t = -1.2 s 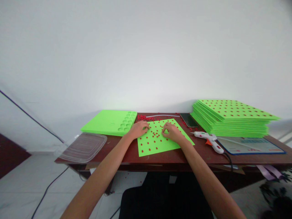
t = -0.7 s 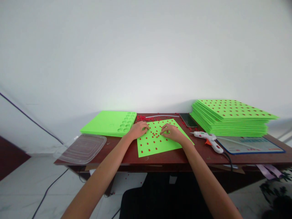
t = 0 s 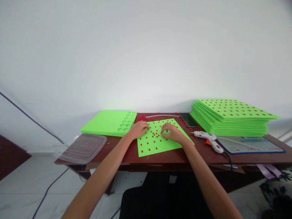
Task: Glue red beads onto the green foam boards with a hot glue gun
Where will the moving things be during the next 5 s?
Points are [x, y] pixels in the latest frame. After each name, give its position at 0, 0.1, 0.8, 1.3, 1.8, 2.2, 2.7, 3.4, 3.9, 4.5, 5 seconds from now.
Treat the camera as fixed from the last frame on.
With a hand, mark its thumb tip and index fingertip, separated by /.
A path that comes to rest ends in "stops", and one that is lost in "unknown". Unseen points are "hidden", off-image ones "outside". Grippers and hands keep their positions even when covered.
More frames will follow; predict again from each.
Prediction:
white hot glue gun: [211, 139] [211, 139] [211, 139] [211, 139] [211, 139] [211, 139] [205, 138] [189, 142] [190, 141] [189, 141] [194, 139]
small red bead: [161, 134] [162, 131] [162, 146] stops
right hand: [163, 134]/[162, 134] [164, 134]/[163, 133] [164, 147]/[163, 147] [165, 147]/[164, 148] [166, 147]/[165, 149] [189, 133]/[185, 132] [200, 142]/[207, 145] [186, 147]/[194, 152] [186, 147]/[193, 151] [187, 148]/[195, 152] [189, 145]/[199, 151]

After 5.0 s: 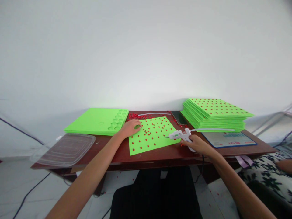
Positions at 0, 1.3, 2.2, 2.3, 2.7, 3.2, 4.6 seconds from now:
white hot glue gun: [184, 136] [185, 138] [192, 137] [192, 137] [192, 138] [192, 137] [197, 137]
right hand: [179, 142]/[187, 146] [182, 144]/[190, 148] [187, 141]/[194, 146] [187, 142]/[195, 146] [187, 143]/[196, 147] [189, 142]/[196, 146] [194, 141]/[199, 146]

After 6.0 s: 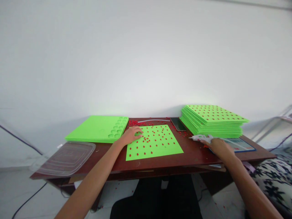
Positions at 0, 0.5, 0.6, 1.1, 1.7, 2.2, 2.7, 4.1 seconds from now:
right hand: [203, 140]/[211, 146] [154, 141]/[149, 137] [148, 142]/[142, 140] [148, 140]/[146, 142] [162, 138]/[160, 138] [163, 137]/[162, 137] [162, 139]/[160, 139] [160, 142]/[159, 142]

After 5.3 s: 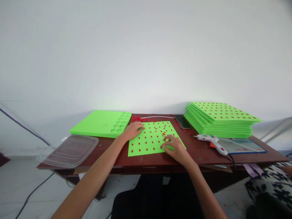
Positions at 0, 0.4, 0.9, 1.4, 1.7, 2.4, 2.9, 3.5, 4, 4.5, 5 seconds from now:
right hand: [164, 146]/[163, 148] [164, 148]/[162, 150] [163, 148]/[162, 150] [163, 149]/[162, 152] [168, 133]/[166, 133] [167, 133]/[165, 133] [166, 134]/[164, 134] [168, 133]/[166, 133] stops

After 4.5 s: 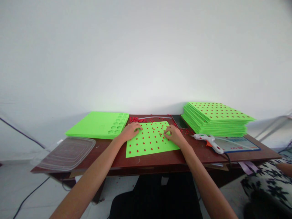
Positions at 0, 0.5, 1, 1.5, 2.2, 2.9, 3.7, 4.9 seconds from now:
small red bead: hidden hidden hidden [165, 133] [165, 146] stops
right hand: [165, 134]/[165, 134] [166, 135]/[165, 135] [166, 135]/[165, 134] [166, 134]/[166, 133] [167, 148]/[166, 147] [168, 147]/[165, 148] [167, 148]/[166, 149] [168, 146]/[166, 147]

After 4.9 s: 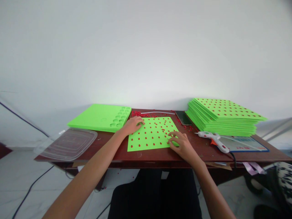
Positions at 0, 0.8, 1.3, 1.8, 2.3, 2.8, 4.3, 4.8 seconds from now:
small red bead: hidden hidden [166, 135] [173, 141] stops
right hand: [171, 142]/[169, 143] [169, 135]/[167, 136] [168, 135]/[167, 135] [176, 143]/[173, 142] [178, 142]/[175, 143] [177, 144]/[175, 145] [169, 128]/[168, 129] [183, 139]/[181, 139]

